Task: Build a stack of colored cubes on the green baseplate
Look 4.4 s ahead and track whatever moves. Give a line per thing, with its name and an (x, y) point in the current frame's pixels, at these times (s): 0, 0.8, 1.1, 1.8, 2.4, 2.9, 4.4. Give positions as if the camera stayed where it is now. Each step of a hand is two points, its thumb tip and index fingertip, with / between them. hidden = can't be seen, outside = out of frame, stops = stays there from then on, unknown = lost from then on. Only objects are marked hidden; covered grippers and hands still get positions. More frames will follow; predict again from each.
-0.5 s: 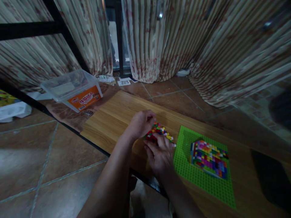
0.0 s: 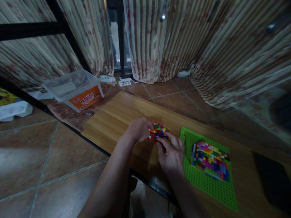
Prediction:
small stack of red and pink cubes: hidden hidden hidden (169, 135) (152, 130) (151, 128) (173, 136)
right hand: (160, 143)/(157, 139) (163, 142)/(159, 138) (166, 140)/(164, 135) (175, 139)/(171, 136) (168, 140)/(164, 138) (163, 149)/(157, 149) (176, 139)/(173, 137)

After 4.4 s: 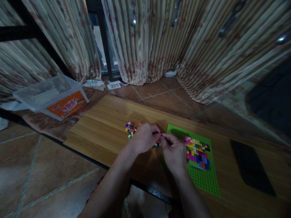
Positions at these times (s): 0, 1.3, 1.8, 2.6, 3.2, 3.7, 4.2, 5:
small stack of red and pink cubes: (159, 134) (147, 132) (146, 132) (153, 134) (153, 136) (154, 135) (147, 135) (145, 134)
left hand: (157, 135)/(160, 139) (146, 135)/(150, 137) (144, 136)/(149, 138) (151, 137)/(154, 141) (150, 138)/(153, 143) (152, 137)/(153, 142) (147, 138)/(149, 142) (144, 136)/(148, 139)
right hand: (162, 137)/(159, 136) (161, 140)/(157, 137) (152, 144)/(151, 142) (158, 137)/(156, 138) (157, 139)/(155, 137) (160, 139)/(157, 139) (155, 140)/(152, 136) (154, 140)/(153, 137)

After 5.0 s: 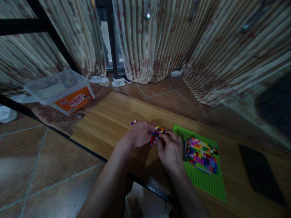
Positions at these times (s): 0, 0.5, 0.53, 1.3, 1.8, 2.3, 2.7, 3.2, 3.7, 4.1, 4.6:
small stack of red and pink cubes: (151, 133) (154, 133) (154, 133) (159, 132) (159, 134) (154, 132) (150, 130) (148, 129) (158, 135) stops
left hand: (149, 135)/(153, 138) (151, 134)/(153, 138) (151, 134)/(153, 138) (158, 134)/(158, 140) (158, 134)/(159, 141) unknown
right hand: (159, 140)/(158, 136) (159, 139)/(157, 140) (159, 139)/(157, 140) (164, 136)/(161, 135) (163, 137)/(160, 134) (162, 138)/(160, 138) (153, 145)/(149, 144) (152, 145)/(149, 145) (161, 138)/(159, 137) stops

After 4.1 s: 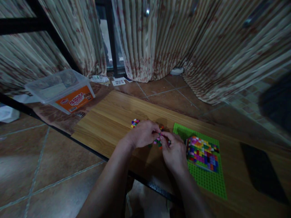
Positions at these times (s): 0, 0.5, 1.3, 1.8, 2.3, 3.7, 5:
small stack of red and pink cubes: (159, 134) (157, 135) (161, 134) (150, 129) hidden (154, 130) (154, 136)
left hand: (157, 135)/(161, 139) (154, 136)/(157, 141) (158, 136)/(161, 138) (151, 132)/(152, 135) (142, 124)/(145, 127) (155, 131)/(156, 136) (151, 138)/(154, 140)
right hand: (162, 136)/(159, 134) (160, 138)/(159, 136) (164, 136)/(161, 135) (167, 137)/(163, 135) (165, 142)/(160, 140) (161, 142)/(158, 142) (163, 141)/(161, 140)

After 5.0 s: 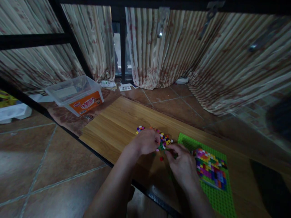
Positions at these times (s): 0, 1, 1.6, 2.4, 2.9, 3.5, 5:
small stack of red and pink cubes: (159, 145) (161, 148) (163, 143) (163, 140) (163, 140) (162, 141) hidden
left hand: (156, 146)/(158, 149) (155, 149)/(160, 151) (160, 144)/(163, 148) (161, 143)/(162, 146) (158, 136)/(160, 141) (162, 139)/(162, 144) (163, 144)/(165, 143)
right hand: (168, 150)/(165, 149) (165, 149)/(163, 149) (168, 146)/(165, 145) (175, 145)/(172, 142) (174, 149)/(170, 147) (167, 148)/(166, 144) (177, 155)/(175, 148)

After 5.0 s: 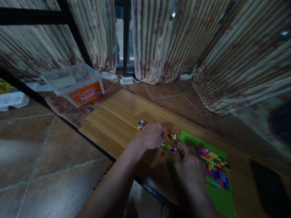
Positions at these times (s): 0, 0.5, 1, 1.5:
pile of small colored cubes: (169, 142) (169, 142) (169, 142) (158, 136)
left hand: (165, 140)/(167, 139) (164, 142)/(167, 143) (154, 118)/(157, 119) (150, 124)/(156, 125)
right hand: (179, 151)/(177, 144) (174, 150)/(171, 142) (176, 141)/(174, 132) (168, 139)/(164, 132)

